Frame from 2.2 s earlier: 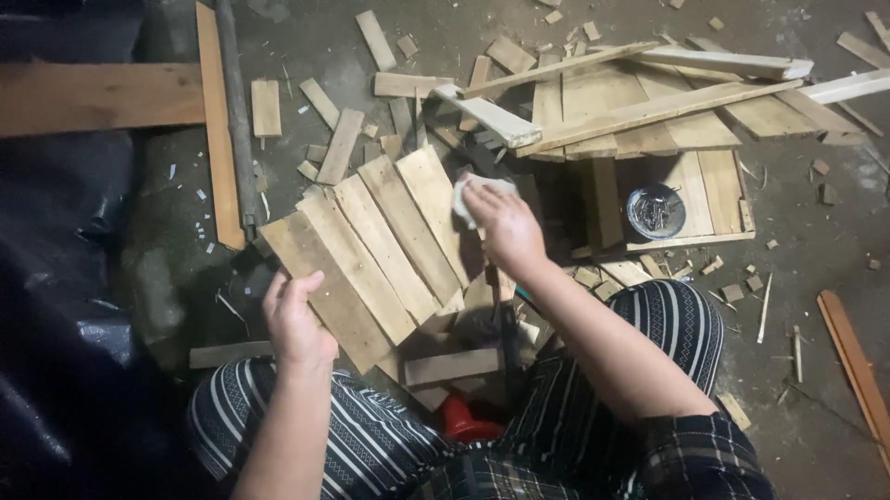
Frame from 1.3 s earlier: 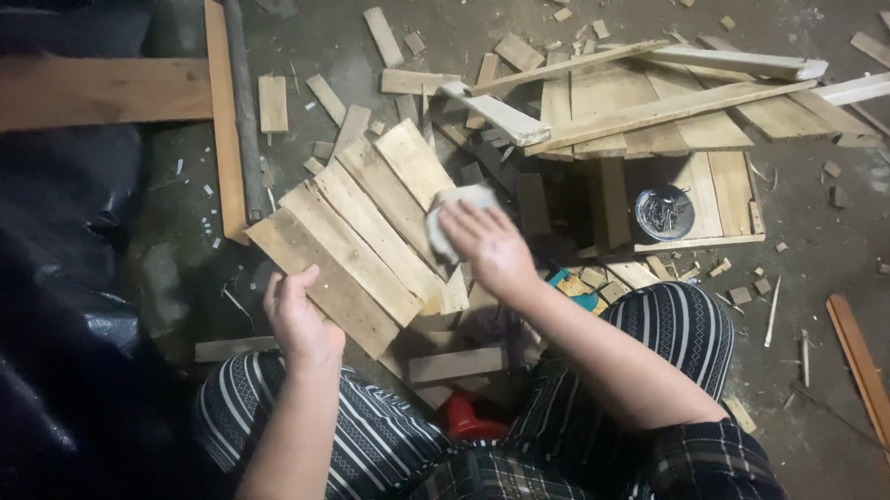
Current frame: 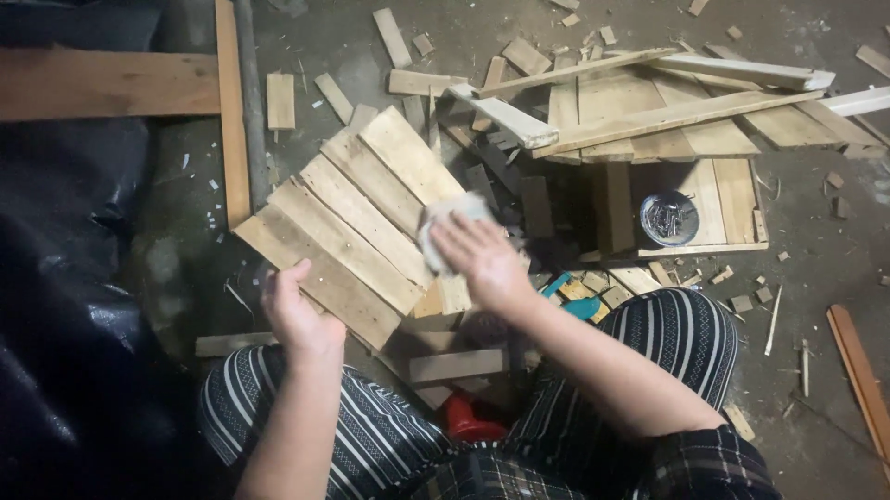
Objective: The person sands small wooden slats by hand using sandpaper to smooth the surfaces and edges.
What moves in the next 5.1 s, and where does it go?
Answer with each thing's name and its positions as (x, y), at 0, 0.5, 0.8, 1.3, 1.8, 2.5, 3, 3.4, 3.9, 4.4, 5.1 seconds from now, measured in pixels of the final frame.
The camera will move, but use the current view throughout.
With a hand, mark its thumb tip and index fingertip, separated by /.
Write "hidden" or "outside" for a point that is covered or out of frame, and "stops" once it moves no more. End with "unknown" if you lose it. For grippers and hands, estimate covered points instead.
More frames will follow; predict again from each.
slatted wooden panel: (355, 225) (345, 225) (364, 223) (391, 202) (395, 204) (368, 199) (380, 224) (366, 224) (363, 226) stops
piece of sandpaper: (452, 231) (466, 221) (412, 276) (410, 264) (436, 238) (417, 270) (447, 237) (482, 204) (488, 212) (475, 223) (487, 216)
left hand: (300, 264)/(289, 255) (288, 267)/(269, 258) (310, 254)/(298, 250) (349, 250)/(336, 237) (355, 235)/(352, 233) (307, 224)/(302, 225) (308, 247)/(301, 235) (304, 245)/(296, 236) (303, 249)/(291, 240) (295, 262)/(294, 243) (294, 264)/(295, 246)
right hand: (465, 257)/(429, 229) (467, 240)/(445, 214) (420, 295)/(382, 279) (423, 286)/(386, 264) (447, 255)/(410, 236) (414, 311)/(384, 293) (445, 267)/(412, 239) (478, 231)/(470, 180) (490, 225)/(471, 192) (468, 242)/(455, 211) (481, 243)/(470, 199)

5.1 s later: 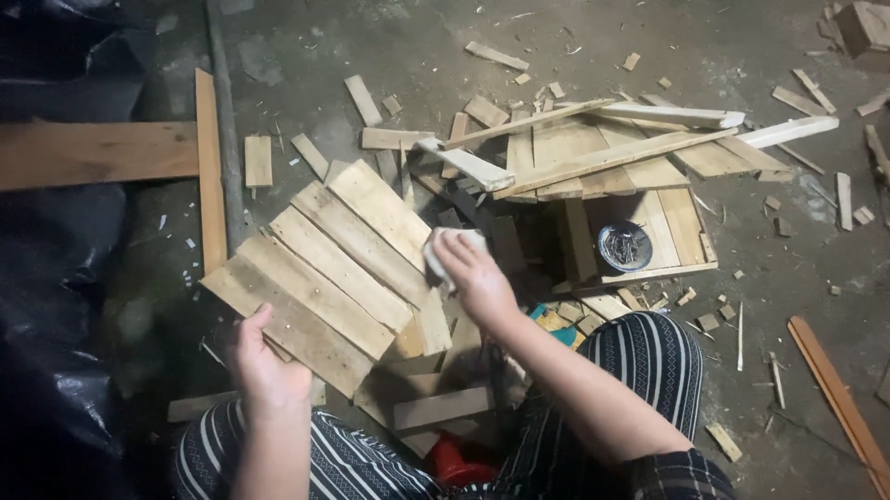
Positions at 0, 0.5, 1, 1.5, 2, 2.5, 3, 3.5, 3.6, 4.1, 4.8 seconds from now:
slatted wooden panel: (325, 275) (344, 279) (388, 301) (386, 301) (393, 302) (403, 309) (408, 312) (416, 321) (411, 313) (390, 299) (384, 298)
piece of sandpaper: (452, 254) (455, 243) (430, 269) (442, 250) (416, 269) (407, 278) (385, 306) (416, 264) (408, 279) (393, 300) (411, 275)
left hand: (262, 316)/(263, 297) (275, 316)/(266, 298) (329, 319)/(323, 300) (346, 322)/(344, 301) (367, 316)/(350, 293) (368, 314)/(355, 294) (373, 316)/(379, 301) (381, 322)/(376, 297) (375, 314)/(366, 290) (347, 302)/(335, 280) (336, 303)/(323, 281)
right hand: (448, 280)/(435, 240) (468, 265)/(449, 227) (455, 277)/(436, 244) (444, 269)/(426, 235) (421, 284)/(407, 252) (404, 305)/(394, 262) (387, 335)/(363, 306) (417, 284)/(397, 255) (406, 299)/(389, 268) (398, 343)/(374, 299) (411, 307)/(396, 264)

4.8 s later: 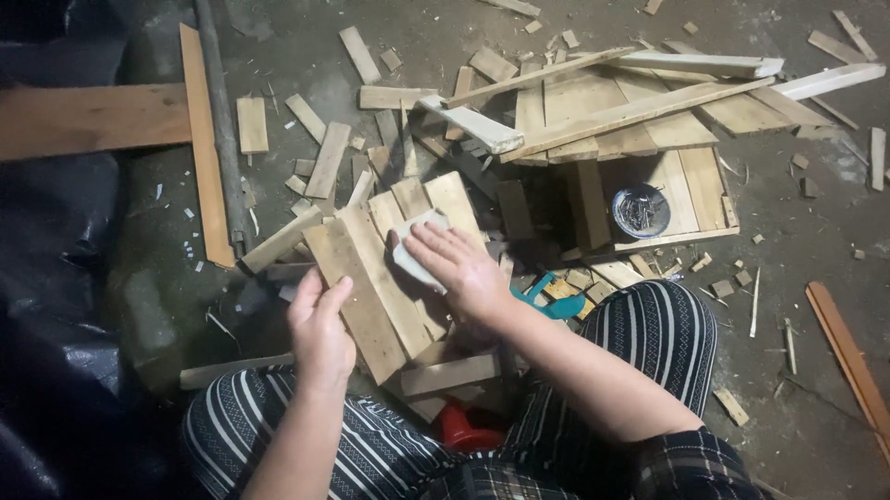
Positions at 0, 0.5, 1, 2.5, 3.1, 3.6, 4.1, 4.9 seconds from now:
slatted wooden panel: (394, 272) (384, 273) (385, 255) (331, 227) (330, 240) (317, 231) (329, 234) (356, 235)
piece of sandpaper: (421, 249) (499, 189) (503, 226) (450, 233) (430, 265) (431, 258) (451, 225) (457, 222)
left hand: (345, 277)/(332, 255) (324, 275)/(310, 256) (209, 287)/(278, 244) (345, 295)/(336, 279) (333, 297)/(326, 283) (330, 296)/(321, 284) (347, 294)/(323, 262) (370, 311)/(357, 286)
right hand: (421, 281)/(406, 237) (499, 215)/(491, 197) (478, 222)/(481, 209) (446, 258)/(424, 235) (426, 291)/(401, 273) (424, 281)/(400, 259) (445, 245)/(423, 218) (442, 243)/(427, 217)

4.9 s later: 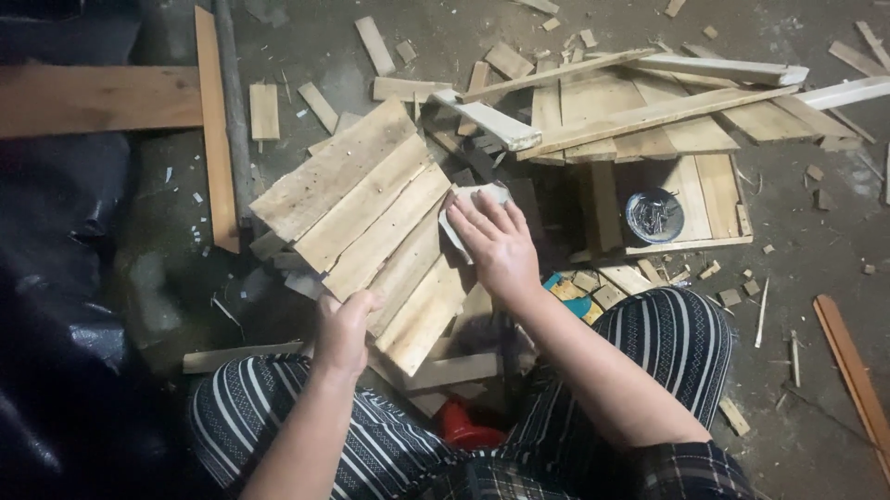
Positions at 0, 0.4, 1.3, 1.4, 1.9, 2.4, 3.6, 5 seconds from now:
slatted wooden panel: (369, 226) (384, 240) (413, 260) (412, 259) (410, 259) (433, 272) (443, 283) (417, 244)
piece of sandpaper: (471, 217) (472, 215) (464, 223) (464, 219) (470, 216) (489, 196) (448, 234) (420, 279)
left hand: (380, 303)/(367, 278) (389, 301)/(377, 287) (414, 316)/(400, 297) (412, 318)/(398, 300) (410, 317)/(390, 294) (420, 324)/(413, 316) (431, 318)/(432, 317) (448, 326)/(430, 310)
right hand: (456, 237)/(442, 210) (464, 230)/(451, 202) (446, 252)/(442, 213) (451, 251)/(456, 204) (463, 238)/(460, 199) (479, 232)/(477, 182) (448, 251)/(436, 218) (427, 318)/(400, 284)

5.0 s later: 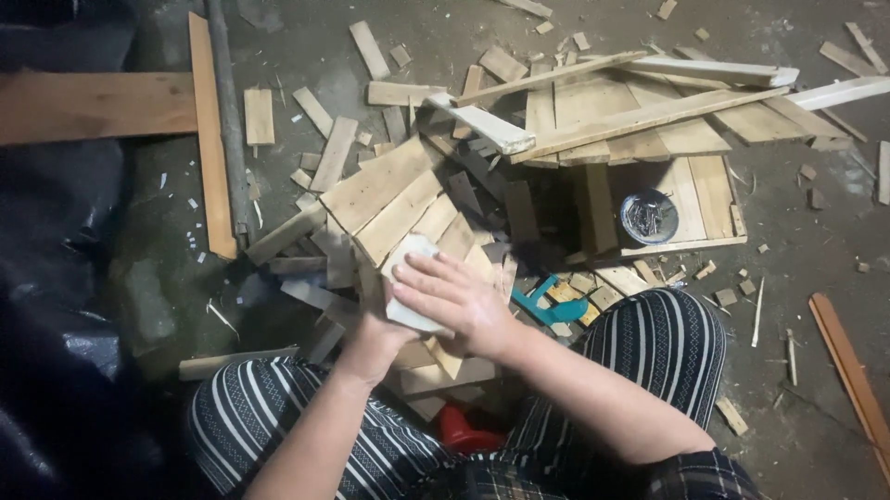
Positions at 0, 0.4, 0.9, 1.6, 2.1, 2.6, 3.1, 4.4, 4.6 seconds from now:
slatted wooden panel: (412, 246) (396, 230) (380, 215) (333, 212) (311, 219) (332, 225) (339, 227) (405, 264) (418, 272)
piece of sandpaper: (414, 282) (416, 287) (415, 293) (417, 284) (429, 272) (474, 217) (440, 248) (482, 211) (467, 224)
left hand: (443, 329)/(425, 312) (433, 329)/(422, 281) (389, 318)/(396, 290) (347, 268)/(355, 252) (339, 283)/(344, 258) (339, 294)/(348, 273) (356, 302)/(344, 270) (412, 322)/(396, 286) (408, 327)/(421, 292)
right hand: (421, 321)/(394, 287) (417, 337)/(392, 291) (427, 360)/(391, 304) (420, 339)/(400, 295) (432, 321)/(409, 276) (474, 244)/(453, 213) (434, 298)/(419, 251) (475, 229)/(468, 194) (463, 250)/(452, 213)

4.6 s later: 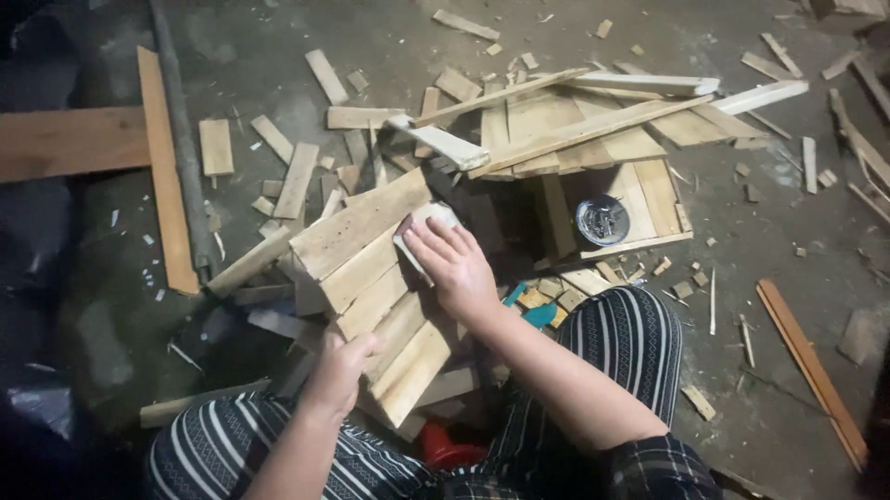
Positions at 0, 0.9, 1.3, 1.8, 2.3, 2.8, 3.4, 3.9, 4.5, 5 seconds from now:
slatted wooden panel: (380, 289) (382, 291) (395, 297) (405, 312) (388, 295) (401, 297) (409, 297) (395, 303) (396, 297) (401, 289)
piece of sandpaper: (424, 237) (421, 241) (431, 227) (447, 219) (405, 237) (369, 283) (417, 257) (426, 274) (460, 280) (460, 279)
left hand: (373, 345)/(384, 308) (396, 350)/(382, 315) (401, 349)/(392, 316) (406, 364)/(398, 340) (392, 344)/(378, 325) (399, 334)/(392, 326) (376, 297)/(366, 295) (351, 272)/(343, 281) (364, 295)/(361, 286) (388, 330)/(384, 310)
right hand: (423, 263)/(409, 228) (417, 268)/(399, 235) (425, 253)/(414, 222) (437, 236)/(423, 207) (444, 262)/(408, 236) (386, 320)/(373, 284) (442, 260)/(437, 224) (442, 274)/(435, 250) (442, 306)/(455, 300) (439, 288)/(453, 293)

